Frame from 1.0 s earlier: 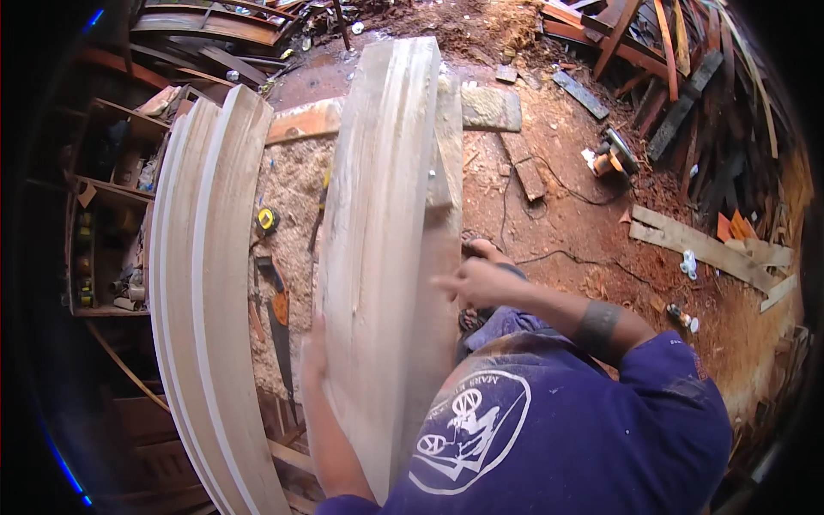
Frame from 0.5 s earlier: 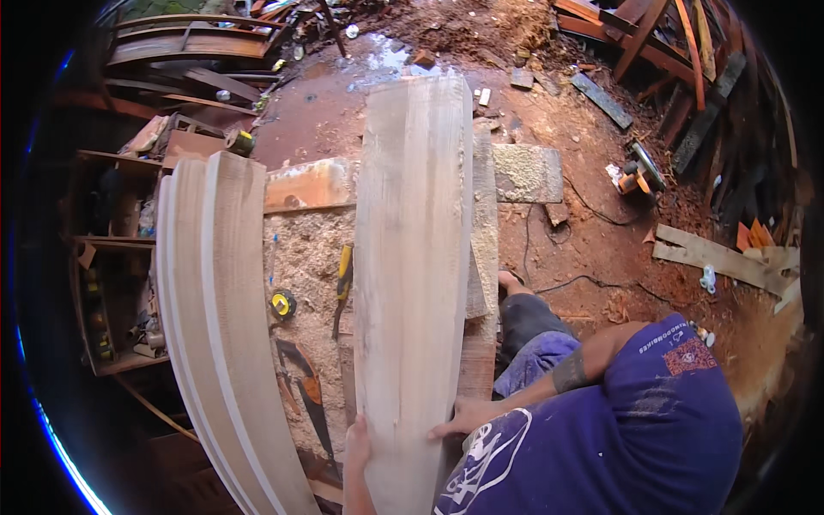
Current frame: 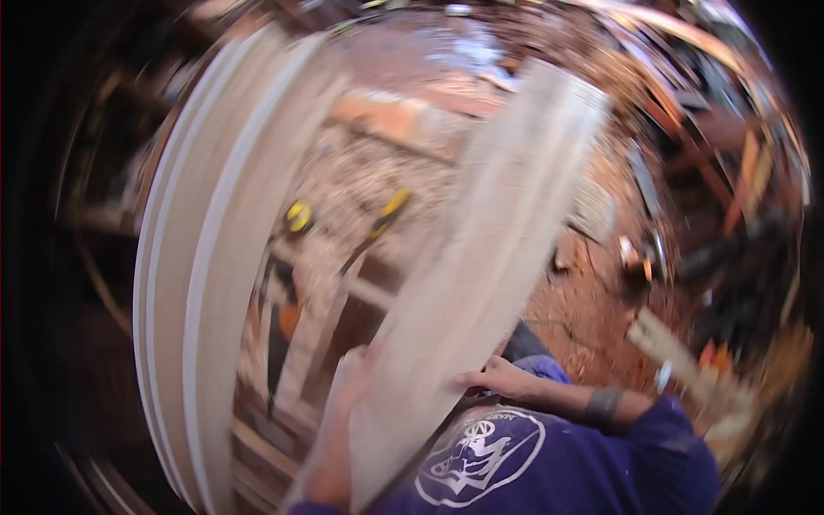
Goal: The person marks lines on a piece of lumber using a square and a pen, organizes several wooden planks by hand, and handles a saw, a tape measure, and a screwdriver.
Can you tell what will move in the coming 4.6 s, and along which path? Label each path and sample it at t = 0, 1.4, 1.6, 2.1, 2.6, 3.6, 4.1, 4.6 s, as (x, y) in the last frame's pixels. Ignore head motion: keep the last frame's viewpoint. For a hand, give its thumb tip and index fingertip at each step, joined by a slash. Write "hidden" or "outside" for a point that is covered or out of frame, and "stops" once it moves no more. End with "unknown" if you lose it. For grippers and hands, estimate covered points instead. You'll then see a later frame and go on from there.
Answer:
long pale wooden plank: (444, 322) (327, 508) (318, 512) outside outside outside outside (354, 451)
left hand: (381, 340)/(374, 358) outside outside outside outside outside outside outside
right hand: (463, 381)/(457, 376) (488, 305)/(488, 319) (489, 363)/(494, 348) (434, 462)/(443, 451) (376, 476)/(382, 457) (413, 475)/(416, 457) (392, 500)/(410, 488) (522, 490)/(522, 492)

